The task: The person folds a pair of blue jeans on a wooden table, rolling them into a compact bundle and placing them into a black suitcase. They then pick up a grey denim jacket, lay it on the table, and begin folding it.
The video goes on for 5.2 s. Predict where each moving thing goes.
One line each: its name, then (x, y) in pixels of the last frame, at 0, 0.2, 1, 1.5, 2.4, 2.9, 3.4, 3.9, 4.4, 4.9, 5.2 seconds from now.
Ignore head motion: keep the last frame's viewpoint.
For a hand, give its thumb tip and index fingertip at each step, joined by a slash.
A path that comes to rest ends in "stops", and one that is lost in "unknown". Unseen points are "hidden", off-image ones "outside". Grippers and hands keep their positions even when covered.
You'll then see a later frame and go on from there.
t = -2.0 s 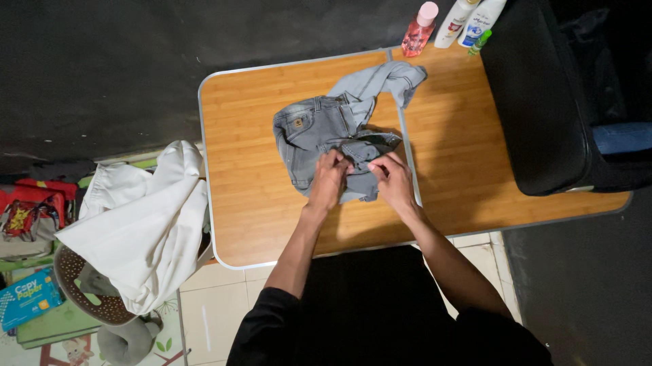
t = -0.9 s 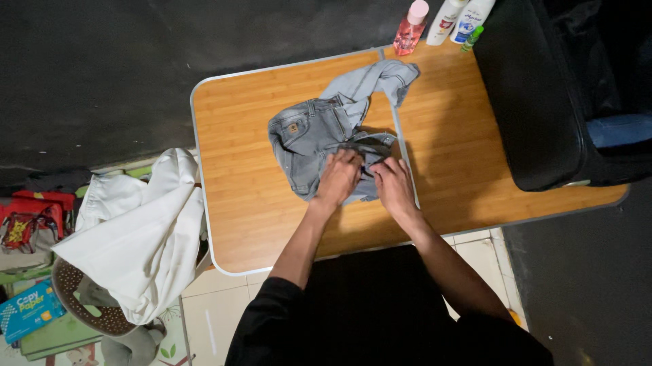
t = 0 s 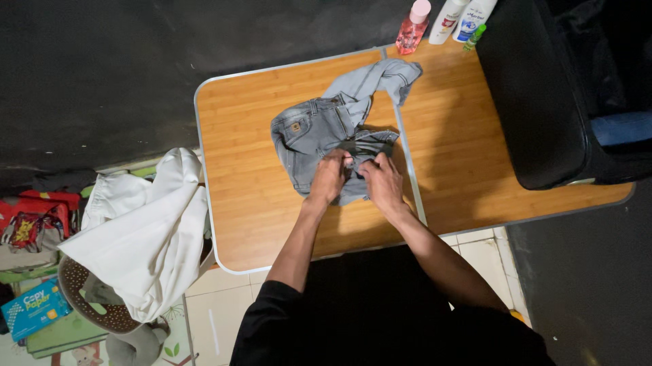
left hand: (341, 165)/(346, 155) (332, 152)/(333, 147) (353, 167)/(351, 164) (349, 176)/(350, 172) (327, 161)/(330, 163) (355, 190)/(361, 180) (343, 181)/(345, 175) (340, 182)/(341, 180) (346, 178)/(342, 177) (343, 172)/(344, 163) (345, 181)/(346, 171)
right hand: (361, 173)/(362, 168) (364, 172)/(365, 169) (369, 170)/(366, 163) (372, 178)/(369, 173) (374, 180)/(370, 176) (371, 192)/(360, 188) (361, 186)/(355, 173) (365, 183)/(357, 180) (363, 174)/(364, 171) (357, 180)/(358, 174) (362, 177)/(365, 174)

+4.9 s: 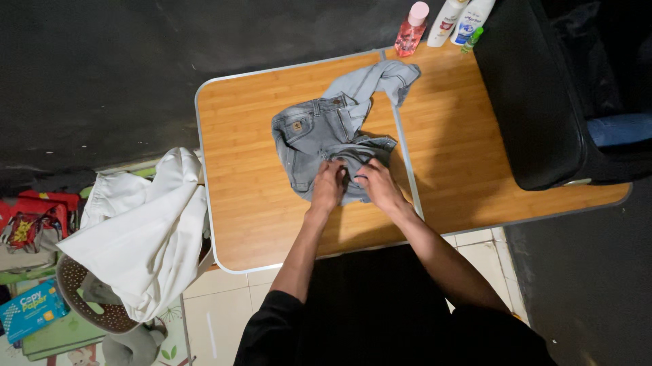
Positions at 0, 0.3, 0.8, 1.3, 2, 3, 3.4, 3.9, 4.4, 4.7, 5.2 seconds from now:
left hand: (343, 172)/(344, 163) (345, 181)/(346, 171) (331, 153)/(332, 160) (345, 163)/(344, 153) (343, 175)/(340, 172) (351, 173)/(354, 160) (343, 176)/(344, 168) (330, 153)/(330, 169) (315, 156)/(316, 158) (341, 174)/(354, 164) (341, 168)/(344, 167)
right hand: (357, 180)/(358, 174) (362, 177)/(365, 175) (369, 185)/(370, 181) (367, 176)/(360, 166) (364, 166)/(368, 167) (368, 183)/(365, 175) (360, 185)/(364, 180) (362, 183)/(362, 180) (372, 172)/(375, 165) (366, 178)/(360, 169) (362, 183)/(357, 171)

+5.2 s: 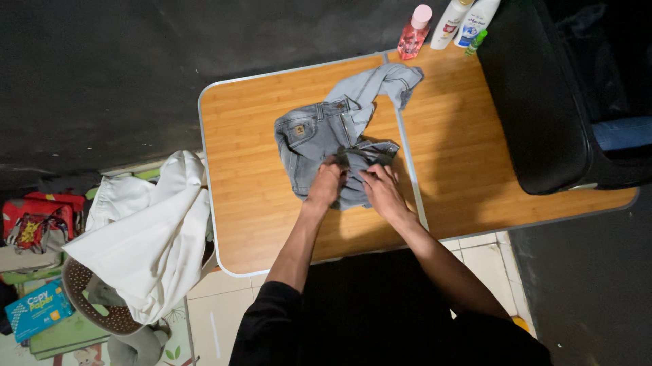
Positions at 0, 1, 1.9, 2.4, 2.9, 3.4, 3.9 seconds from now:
grey denim jeans: (341, 137) (342, 139) (337, 144) (337, 143) (340, 144) (348, 152) (353, 155)
left hand: (344, 170)/(347, 169) (317, 164)/(320, 177) (271, 162)/(280, 170) (291, 170)/(286, 164) (287, 166)/(297, 166) (322, 179)/(320, 171) (336, 204)/(321, 185)
right hand: (365, 186)/(359, 173) (381, 171)/(382, 168) (347, 199)/(361, 163) (345, 194)/(357, 163) (357, 175)/(365, 164) (411, 154)/(423, 147) (411, 159)/(447, 137)

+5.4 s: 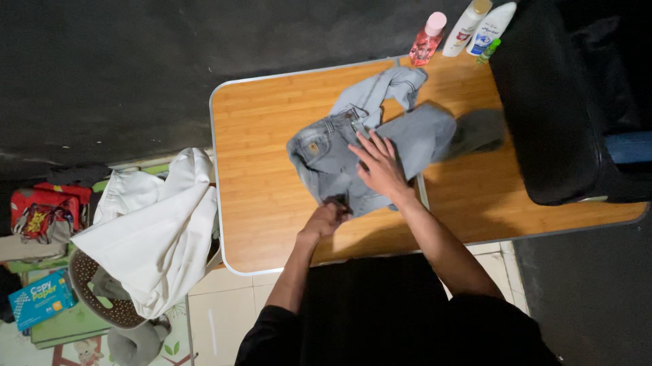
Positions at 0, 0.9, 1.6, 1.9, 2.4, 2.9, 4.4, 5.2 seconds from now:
grey denim jeans: (362, 150) (370, 166) (362, 167) (363, 167) (365, 157) (367, 154) (360, 148) (356, 148)
left hand: (345, 216)/(342, 210) (323, 158)/(318, 162) (326, 168)/(322, 177) (320, 157)/(318, 168) (292, 154)/(292, 166) (314, 177)/(315, 159) (302, 154)/(300, 155) (323, 199)/(327, 190)
right hand: (359, 165)/(352, 147) (396, 192)/(400, 186) (352, 186)/(363, 185) (361, 180)/(366, 181) (387, 187)/(387, 185) (374, 190)/(372, 180) (390, 184)/(389, 178) (351, 206)/(347, 198)

